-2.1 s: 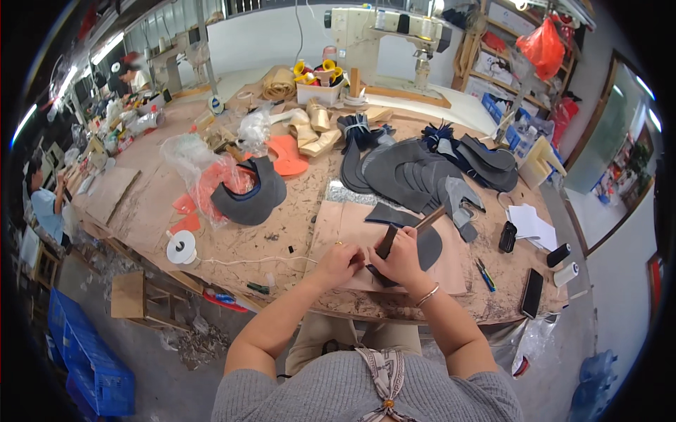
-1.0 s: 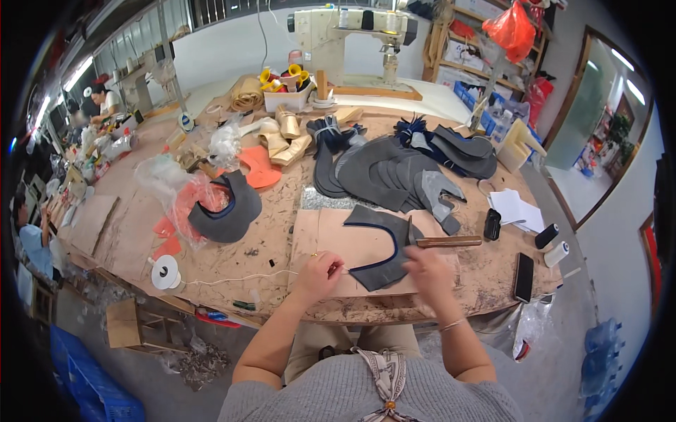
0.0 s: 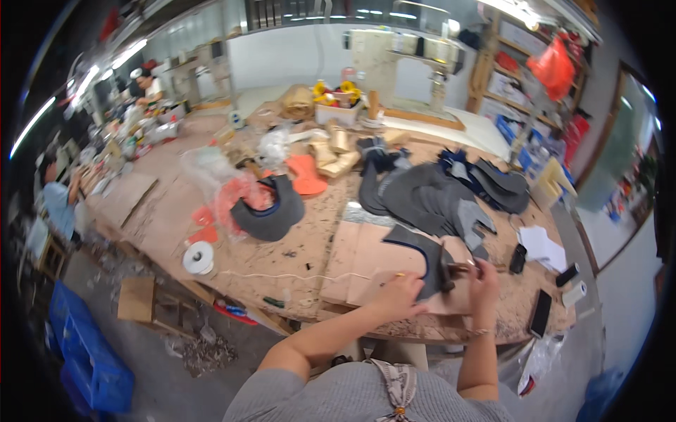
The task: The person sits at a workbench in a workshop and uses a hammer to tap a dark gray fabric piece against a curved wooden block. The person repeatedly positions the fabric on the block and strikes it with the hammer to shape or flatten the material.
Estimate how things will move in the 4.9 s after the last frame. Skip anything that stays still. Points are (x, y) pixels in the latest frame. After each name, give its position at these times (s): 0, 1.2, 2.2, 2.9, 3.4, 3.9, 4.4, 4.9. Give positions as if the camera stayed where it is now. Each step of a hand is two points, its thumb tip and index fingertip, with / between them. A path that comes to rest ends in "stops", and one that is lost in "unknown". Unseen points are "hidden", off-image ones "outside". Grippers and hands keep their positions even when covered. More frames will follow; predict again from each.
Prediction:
wooden-handled hammer: (459, 269) (459, 269) (459, 269) (459, 269) (459, 269) (471, 270) (474, 282) (476, 276)
gray U-shaped fabric piece: (433, 258) (290, 213) stops
gray U-shaped fabric piece: hidden hidden hidden (388, 222) (372, 254) (367, 255) (356, 263) (355, 263)
stack of gray fabric pieces: (419, 197) (419, 197) (423, 178) (443, 200) stops
green and blue thread snips: (465, 264) (498, 295) stops
thin white cord: (290, 276) (290, 276) (290, 276) (291, 283) (279, 282) (339, 277) (364, 284) (362, 281)
left hand: (423, 303)/(420, 285) (327, 250)/(337, 233) (410, 169)/(418, 162) (349, 265)/(349, 260) (331, 241)/(330, 240) (421, 274)/(423, 270) (410, 288)/(410, 286) (412, 288)/(409, 285)
right hand: (470, 269)/(475, 264) (464, 224)/(467, 221) (473, 371)/(483, 364) (406, 257)/(407, 250) (396, 286)/(395, 283) (431, 260)/(443, 252) (440, 276)/(452, 271) (441, 269)/(448, 266)

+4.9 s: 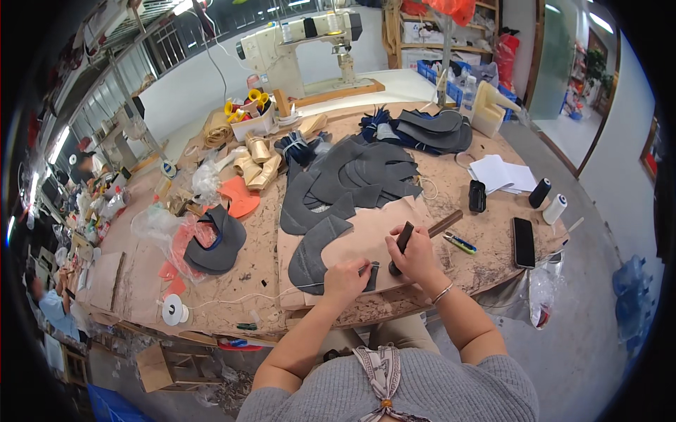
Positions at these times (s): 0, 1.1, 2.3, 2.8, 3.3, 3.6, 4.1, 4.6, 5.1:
wooden-handled hammer: (427, 233) (410, 224) (409, 224) (411, 227) (415, 227) (419, 217) (410, 226) (413, 216) (436, 213)
gray U-shaped fabric piece: (305, 264) (306, 264) (306, 262) (305, 262) (305, 262) (304, 262) (306, 260) (306, 259) (325, 252)
thin white cord: (259, 296) (255, 291) (250, 283) (256, 282) (255, 281) (252, 281) (248, 281) (243, 284) (254, 290)
right hand: (387, 239)/(394, 234) (370, 238)/(374, 234) (367, 236)/(374, 233) (370, 237)/(375, 236) (375, 236)/(381, 235) (377, 228)/(382, 230) (375, 238)/(378, 236) (377, 232)/(382, 233) (395, 228)/(404, 224)

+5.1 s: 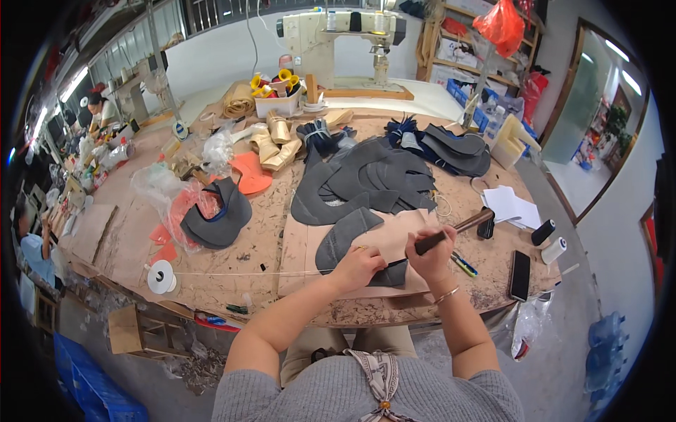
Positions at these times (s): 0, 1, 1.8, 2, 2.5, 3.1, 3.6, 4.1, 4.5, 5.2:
wooden-handled hammer: (452, 231) (421, 227) (431, 227) (438, 225) (430, 227) (424, 230) (428, 231) (427, 232) (431, 226) (435, 221)
gray U-shaped fabric piece: (332, 247) (334, 250) (342, 251) (343, 255) (339, 259) (346, 272) (350, 275) (352, 281) (364, 282) (386, 277)
thin white cord: (259, 273) (253, 279) (259, 286) (260, 288) (260, 289) (251, 293) (275, 255) (255, 264) (256, 268) (257, 281)
left hand: (381, 269)/(383, 267) (374, 266)/(375, 264) (379, 267)/(378, 265) (382, 264)/(381, 261) (376, 266)/(375, 265) (329, 301)/(331, 295) (268, 245)/(264, 237) (366, 262)/(370, 256) (361, 266)/(368, 266) (377, 262)/(379, 260)
right hand: (408, 238)/(419, 236) (388, 238)/(394, 238) (392, 242)/(400, 238) (394, 239)/(401, 234) (388, 245)/(395, 241) (381, 244)/(388, 239) (382, 245)/(389, 239) (383, 245)/(390, 238) (384, 241)/(392, 237) (394, 237)/(401, 234)

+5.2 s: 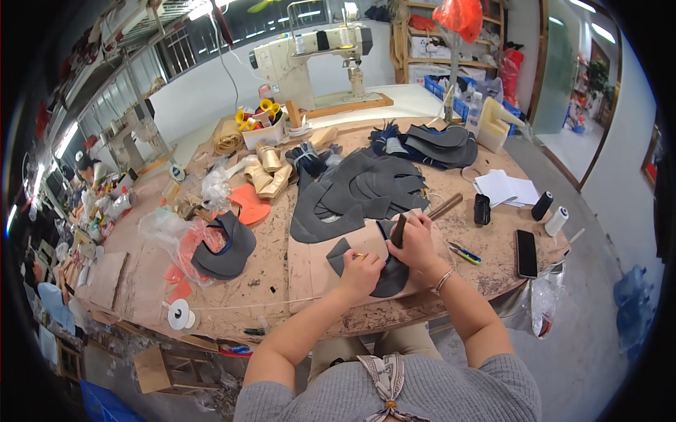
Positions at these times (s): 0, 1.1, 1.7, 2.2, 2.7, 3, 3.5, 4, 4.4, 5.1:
wooden-handled hammer: (427, 218) (427, 220) (419, 227) (420, 227) (418, 224) (413, 224) (414, 214) (427, 209) (419, 214) (417, 225)
gray U-shaped fabric piece: (391, 281) (392, 278) (378, 281) (379, 281) (385, 281) (385, 281) (390, 272) (395, 265) (389, 270) (382, 275)
thin white cord: (269, 304) (271, 305) (266, 307) (264, 286) (268, 288) (267, 288) (268, 305) (274, 303) (270, 307) (265, 307)
left hand: (380, 268)/(381, 266) (378, 271)/(378, 266) (334, 285)/(331, 285) (337, 261)/(336, 256) (365, 275)/(369, 273) (368, 273)/(369, 271) (373, 270)/(374, 268) (381, 265)/(378, 264) (375, 270)/(376, 268) (345, 300)/(338, 292)
right hand: (391, 241)/(397, 237) (384, 243)/(389, 239) (381, 247)/(387, 241) (381, 248)/(387, 241) (380, 248)/(387, 241) (378, 250)/(383, 245) (381, 242)/(384, 233) (385, 235)/(391, 230) (380, 241)/(386, 236) (379, 248)/(385, 242)

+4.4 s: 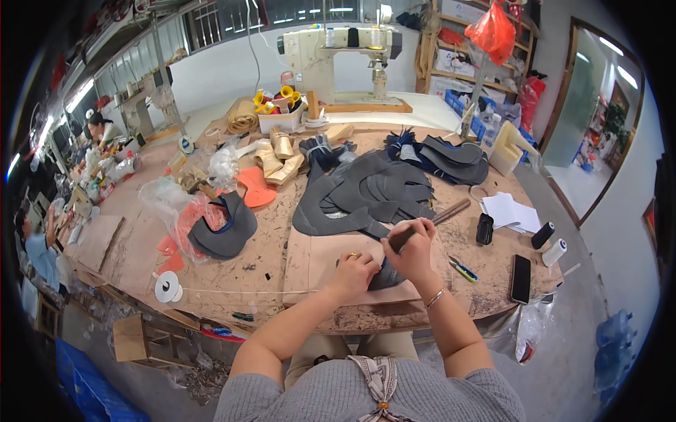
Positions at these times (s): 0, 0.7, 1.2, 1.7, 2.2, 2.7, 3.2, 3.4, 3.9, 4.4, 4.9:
wooden-handled hammer: (428, 224) (424, 234) (425, 237) (426, 237) (421, 233) (439, 232) (422, 236) (420, 235) (418, 235) (420, 234) (411, 236)
gray U-shaped fabric piece: (389, 274) (382, 277) (382, 277) (383, 280) (384, 279) (394, 278) (390, 281) (389, 279) (380, 282) (381, 283) (376, 287)
thin white cord: (264, 292) (260, 292) (301, 274) (265, 274) (265, 273) (264, 285) (264, 283) (262, 284) (259, 287) (261, 279) (263, 281)
left hand: (374, 271)/(376, 270) (341, 297)/(335, 288) (294, 269)/(293, 270) (370, 274)/(374, 267) (364, 276)/(370, 273) (377, 276)/(380, 275) (374, 275)/(374, 274) (373, 275)/(374, 272) (342, 280)/(339, 276) (363, 268)/(363, 265) (364, 275)/(366, 273)
right hand: (386, 243)/(393, 239) (383, 250)/(390, 246) (383, 251)/(392, 246) (385, 251)/(393, 246) (383, 254)/(390, 249) (396, 251)/(405, 248) (390, 258)/(396, 254) (386, 258)/(391, 255) (383, 262)/(388, 257) (383, 260)/(387, 257) (374, 261)/(379, 257)

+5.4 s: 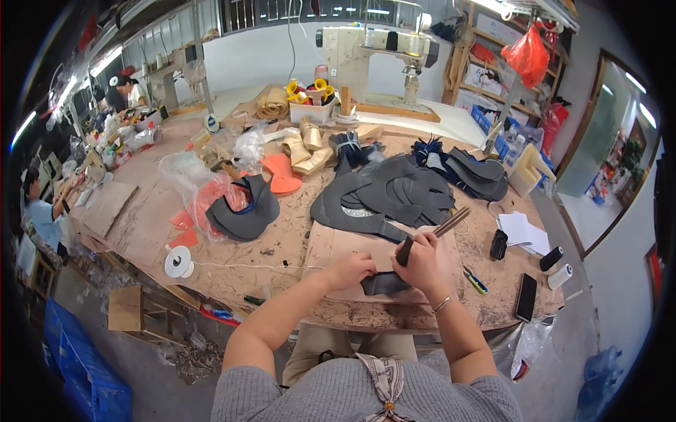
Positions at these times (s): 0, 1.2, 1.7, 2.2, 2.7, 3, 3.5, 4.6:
wooden-handled hammer: (433, 234) (423, 241) (422, 244) (409, 241) (436, 237) (428, 245) stops
gray U-shaped fabric piece: (393, 282) (433, 258) (430, 260) (424, 260) (398, 278) (410, 276) (416, 271) (424, 266)
green and blue thread snips: (475, 280) (475, 280) (475, 280) (475, 280) (475, 280) (475, 280) (444, 261) (435, 247)
thin white cord: (269, 266) (269, 274) (267, 274) (265, 274) (266, 271) (261, 274) (255, 287) (274, 274)
left hand: (372, 274)/(375, 271) (370, 278)/(372, 276) (362, 279)/(363, 277) (357, 278)/(356, 274) (352, 277)/(351, 275) (351, 277)/(350, 274) (353, 278)/(350, 276) (405, 287)/(403, 276)
right hand: (394, 256)/(400, 254) (388, 259)/(395, 257) (379, 262)/(386, 259) (369, 264)/(376, 260) (393, 237)/(407, 236) (447, 252)/(451, 252) (445, 270)/(447, 261) (438, 255)/(442, 245)

